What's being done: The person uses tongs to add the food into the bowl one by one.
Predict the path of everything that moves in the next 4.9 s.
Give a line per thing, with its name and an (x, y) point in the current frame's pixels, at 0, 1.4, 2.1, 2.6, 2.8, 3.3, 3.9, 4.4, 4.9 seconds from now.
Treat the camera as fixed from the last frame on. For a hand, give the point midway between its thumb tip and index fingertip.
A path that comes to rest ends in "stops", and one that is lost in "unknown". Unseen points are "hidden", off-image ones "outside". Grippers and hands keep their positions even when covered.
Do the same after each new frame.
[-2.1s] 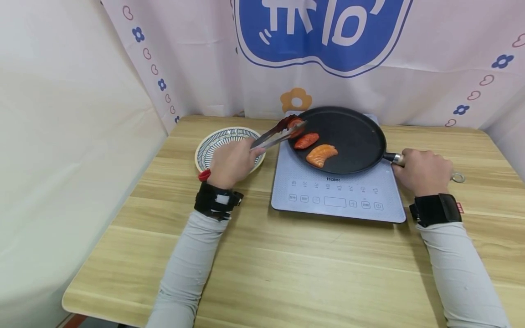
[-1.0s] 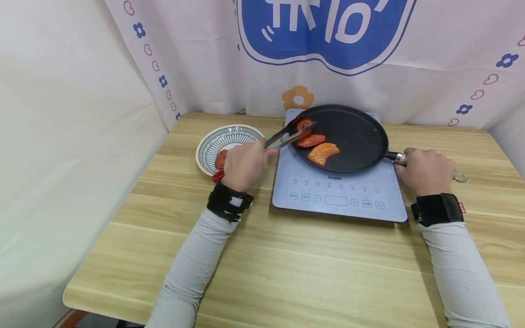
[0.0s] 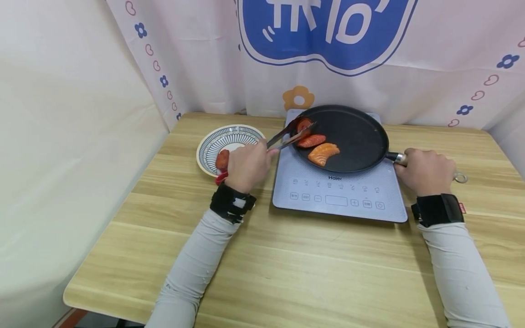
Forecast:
metal tongs with red handle: (270, 146) (262, 143) (248, 143) (242, 142) (238, 142) (230, 143) (220, 146) (214, 149) (208, 153)
left hand: (264, 154) (259, 150) (248, 149) (242, 148) (241, 148) (232, 147) (220, 153) (215, 156) (211, 160)

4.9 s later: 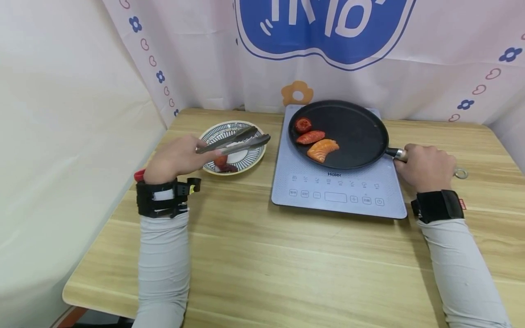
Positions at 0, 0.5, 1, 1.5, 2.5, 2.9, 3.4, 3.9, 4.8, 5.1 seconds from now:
metal tongs with red handle: (205, 150) (201, 154) (201, 156) (190, 153) (158, 156) (153, 153) (166, 156) (173, 161) (185, 156) (192, 156)
dark red chili pepper: (228, 168) (228, 168) (228, 168) (228, 168) (228, 168) (228, 168) (228, 168) (231, 167) (238, 151) (243, 146)
left hand: (209, 157) (205, 156) (207, 158) (197, 156) (166, 163) (163, 164) (174, 167) (176, 171) (186, 160) (191, 160)

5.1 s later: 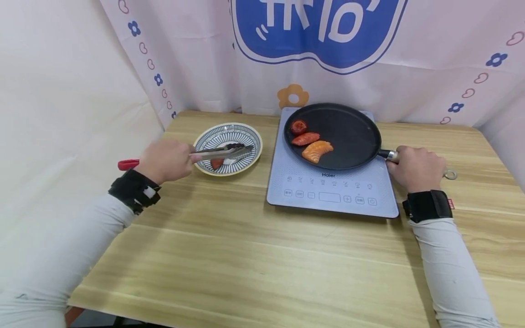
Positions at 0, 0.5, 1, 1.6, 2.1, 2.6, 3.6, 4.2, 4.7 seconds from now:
metal tongs with red handle: (189, 157) (197, 159) (200, 158) (200, 156) (203, 154) (207, 152) (220, 152) (232, 153) (244, 154)
dark red chili pepper: (239, 147) (242, 142) (242, 135) (240, 129) (246, 125) (252, 124) (268, 124) (283, 127) (297, 129)
left hand: (188, 161) (193, 163) (194, 162) (195, 160) (199, 158) (202, 156) (216, 152) (226, 157) (239, 159)

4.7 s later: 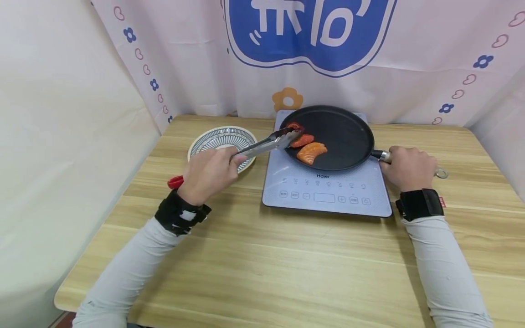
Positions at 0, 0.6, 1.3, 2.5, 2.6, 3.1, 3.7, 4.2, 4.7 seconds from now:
metal tongs with red handle: (240, 156) (253, 159) (267, 164) (277, 165) (277, 166) (277, 166) (274, 165) (268, 163) (257, 162)
dark red chili pepper: (291, 131) (305, 137) (320, 147) (329, 152) (330, 152) (333, 155) stops
left hand: (234, 161) (247, 164) (261, 169) (273, 169) (274, 170) (274, 172) (271, 171) (265, 168) (255, 169)

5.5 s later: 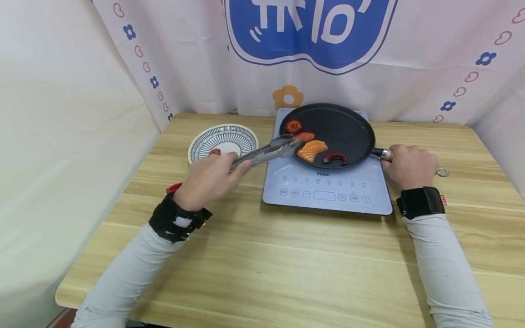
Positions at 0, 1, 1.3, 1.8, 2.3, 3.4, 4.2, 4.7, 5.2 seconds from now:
metal tongs with red handle: (239, 162) (210, 160) (203, 161) (189, 161) (174, 163) (161, 168) (160, 174) (164, 175) (168, 172)
left hand: (236, 169) (211, 165) (202, 166) (189, 165) (175, 167) (165, 173) (164, 179) (167, 178) (171, 178)

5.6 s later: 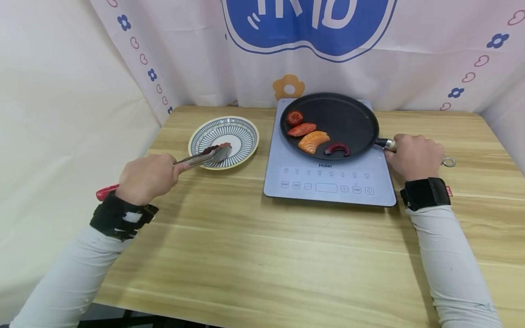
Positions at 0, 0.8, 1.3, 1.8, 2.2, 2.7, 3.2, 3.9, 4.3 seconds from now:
metal tongs with red handle: (169, 169) (179, 168) (181, 166) (181, 164) stops
reddish oval meat piece: (221, 149) (229, 148) (229, 145) (230, 144) (230, 142) stops

